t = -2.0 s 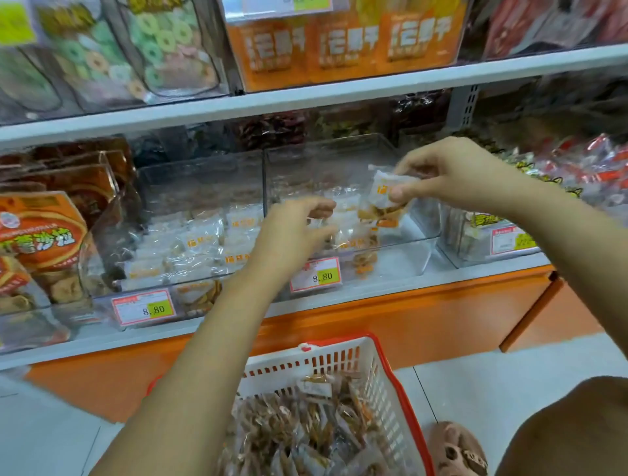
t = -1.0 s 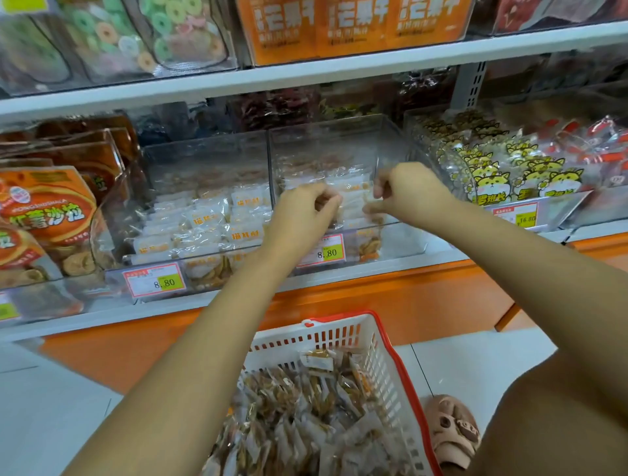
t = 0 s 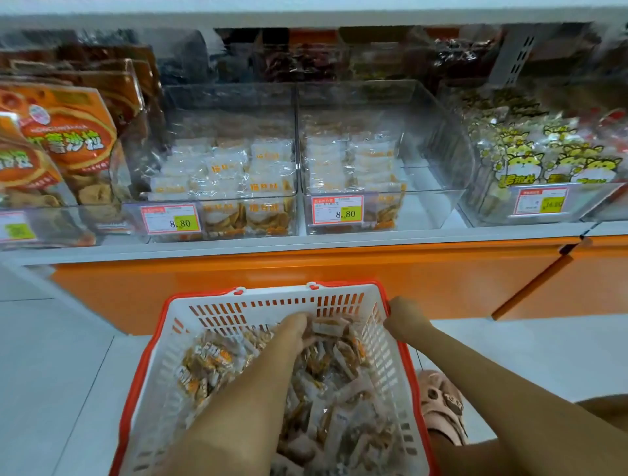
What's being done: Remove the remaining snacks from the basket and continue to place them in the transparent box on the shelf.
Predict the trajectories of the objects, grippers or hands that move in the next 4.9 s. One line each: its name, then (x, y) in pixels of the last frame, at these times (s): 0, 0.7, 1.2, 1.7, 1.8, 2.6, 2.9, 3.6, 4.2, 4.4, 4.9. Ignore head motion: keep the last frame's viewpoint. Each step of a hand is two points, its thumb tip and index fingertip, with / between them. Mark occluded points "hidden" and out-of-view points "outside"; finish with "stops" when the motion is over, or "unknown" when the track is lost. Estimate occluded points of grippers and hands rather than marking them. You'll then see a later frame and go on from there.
clear snack packet with white and orange label: (327, 329) (335, 308) (362, 244) (446, 141) (447, 137) (419, 112) (402, 127) (385, 133) stops
left hand: (315, 321)/(316, 315) (325, 315)/(314, 297) (357, 201)/(354, 219) (387, 199)/(399, 158) (388, 199)/(411, 155) (405, 142)/(397, 128) (381, 143)/(385, 130) (373, 157)/(370, 122) (371, 157)/(354, 133) (371, 156)/(355, 128) (382, 114)/(370, 135)
right hand: (392, 320)/(390, 325) (341, 272)/(345, 296) (374, 257)/(377, 243) (450, 156)/(465, 153) (446, 148)/(461, 148) (420, 96)/(426, 105) (401, 128)/(407, 129) (390, 133)/(398, 110) (390, 155)/(390, 153) (392, 147)/(385, 149) (394, 123)/(421, 133)

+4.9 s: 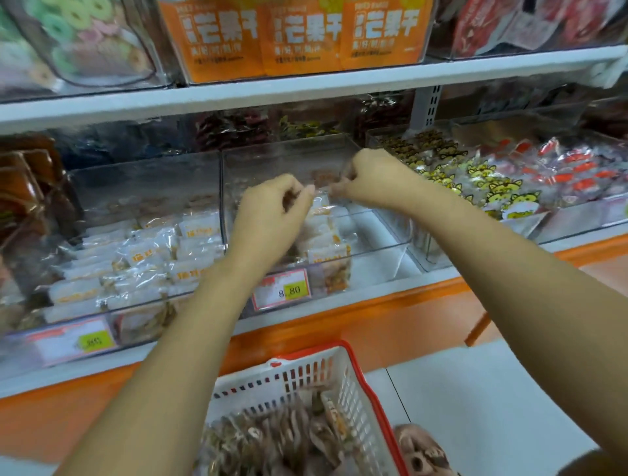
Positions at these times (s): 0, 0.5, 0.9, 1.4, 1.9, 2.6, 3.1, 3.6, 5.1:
clear snack packet with white and orange label: hidden hidden hidden (321, 396) (341, 303) (346, 195) (338, 197) (337, 211) (334, 198)
left hand: (310, 183)/(302, 206) (320, 384)/(322, 385) (334, 408)/(331, 401) (310, 409)/(313, 415) (318, 333)/(325, 324) (333, 217)/(309, 196) (333, 210)/(307, 187) (334, 211)/(306, 191) (326, 315)/(307, 347)
right hand: (326, 186)/(355, 195) (379, 346)/(385, 353) (379, 388)/(371, 400) (346, 350)/(358, 356) (358, 338)/(339, 296) (342, 168)/(344, 161) (325, 173)/(329, 173) (337, 213)/(335, 218) (349, 335)/(372, 356)

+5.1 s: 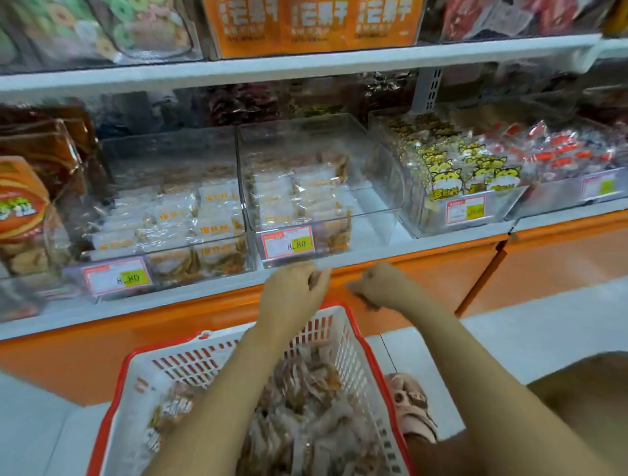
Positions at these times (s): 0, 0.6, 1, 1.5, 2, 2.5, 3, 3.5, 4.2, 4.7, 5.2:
clear snack packet with white and orange label: hidden hidden (299, 341) (328, 323) (339, 269) (374, 168) (350, 146) (345, 180) (340, 183) (338, 176) (337, 172)
left hand: (327, 265)/(310, 289) (307, 380)/(305, 386) (282, 349)/(289, 356) (304, 295)/(301, 331) (346, 226)/(308, 252) (348, 142)/(339, 148) (345, 181)/(332, 162) (332, 182)/(310, 173) (331, 181)/(310, 174) (329, 179)/(310, 170) (326, 173)/(313, 172)
right hand: (346, 285)/(364, 300) (370, 359)/(367, 361) (336, 325)/(354, 324) (321, 327)/(324, 305) (340, 284)/(338, 249) (373, 169)/(370, 145) (359, 125)/(364, 112) (343, 166)/(346, 158) (352, 201)/(356, 202) (346, 197)/(344, 199) (347, 172)/(353, 172)

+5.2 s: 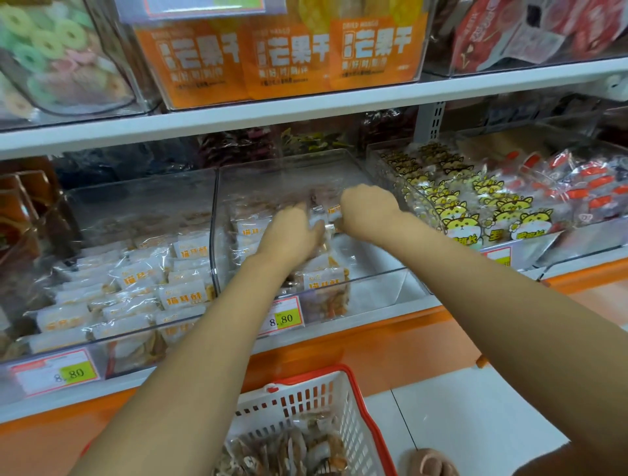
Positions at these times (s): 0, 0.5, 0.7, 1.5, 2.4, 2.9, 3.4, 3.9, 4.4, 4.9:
clear snack packet with white and orange label: hidden hidden hidden (315, 474) (228, 302) (244, 249) (349, 211) (346, 231) (342, 228) (341, 228)
left hand: (319, 219)/(306, 217) (319, 378)/(311, 406) outside/(331, 470) (305, 442)/(322, 456) (171, 294)/(215, 280) (180, 239)/(227, 263) (318, 235)/(315, 214) (304, 233)/(300, 232) (304, 232)/(299, 224) (304, 231)/(300, 222)
right hand: (345, 217)/(351, 216) (365, 379)/(363, 384) (385, 458)/(379, 452) (345, 453)/(297, 412) (212, 245)/(251, 260) (240, 251)/(247, 247) (367, 199)/(364, 189) (347, 212)/(342, 205) (348, 247)/(350, 242) (350, 239)/(349, 233)

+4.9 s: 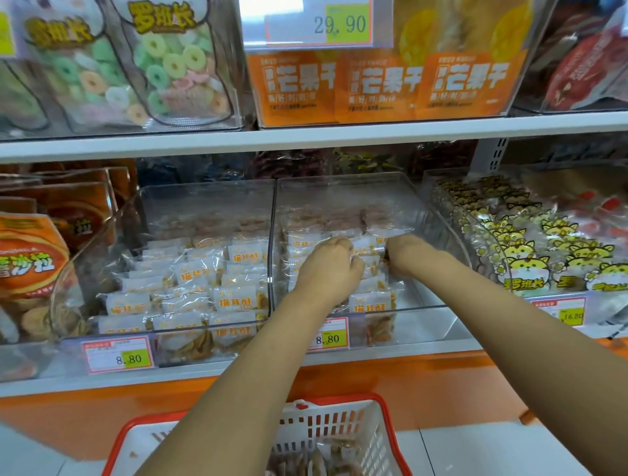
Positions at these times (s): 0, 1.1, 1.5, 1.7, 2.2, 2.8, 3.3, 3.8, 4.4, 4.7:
clear snack packet with white and orange label: hidden hidden hidden hidden outside (337, 464) (374, 286) (425, 237) (396, 260) (394, 261)
left hand: (354, 251)/(349, 241) outside (326, 454)/(329, 443) unknown
right hand: (397, 263)/(395, 257) (385, 446)/(393, 460) (395, 446)/(398, 455) (397, 443)/(400, 452) (382, 437)/(382, 448) outside/(344, 454) (378, 315)/(384, 277) (436, 224)/(446, 225) (410, 242)/(402, 233) (410, 248)/(401, 221)

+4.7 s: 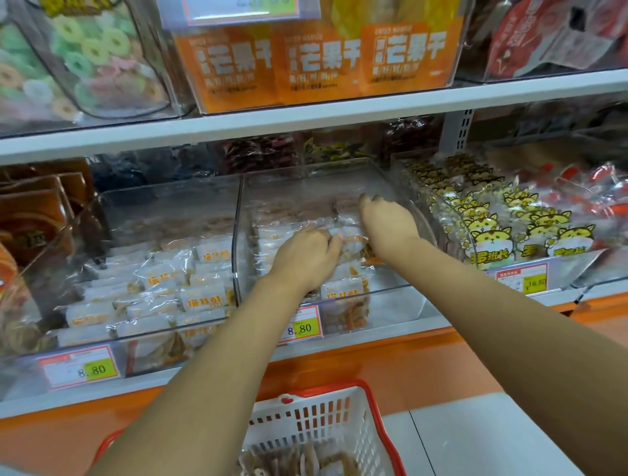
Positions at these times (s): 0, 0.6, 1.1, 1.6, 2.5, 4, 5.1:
left hand: (340, 230)/(329, 251) (324, 227)/(320, 249) (312, 225)/(313, 242) (308, 353)/(290, 398) (267, 461)/outside (309, 273)/(317, 255) (377, 269)/(333, 239)
right hand: (380, 230)/(370, 205) (369, 260)/(377, 264) (378, 247)/(384, 253) (365, 325)/(402, 342) (387, 439)/(391, 443) (370, 286)/(396, 267) (376, 244)/(373, 212)

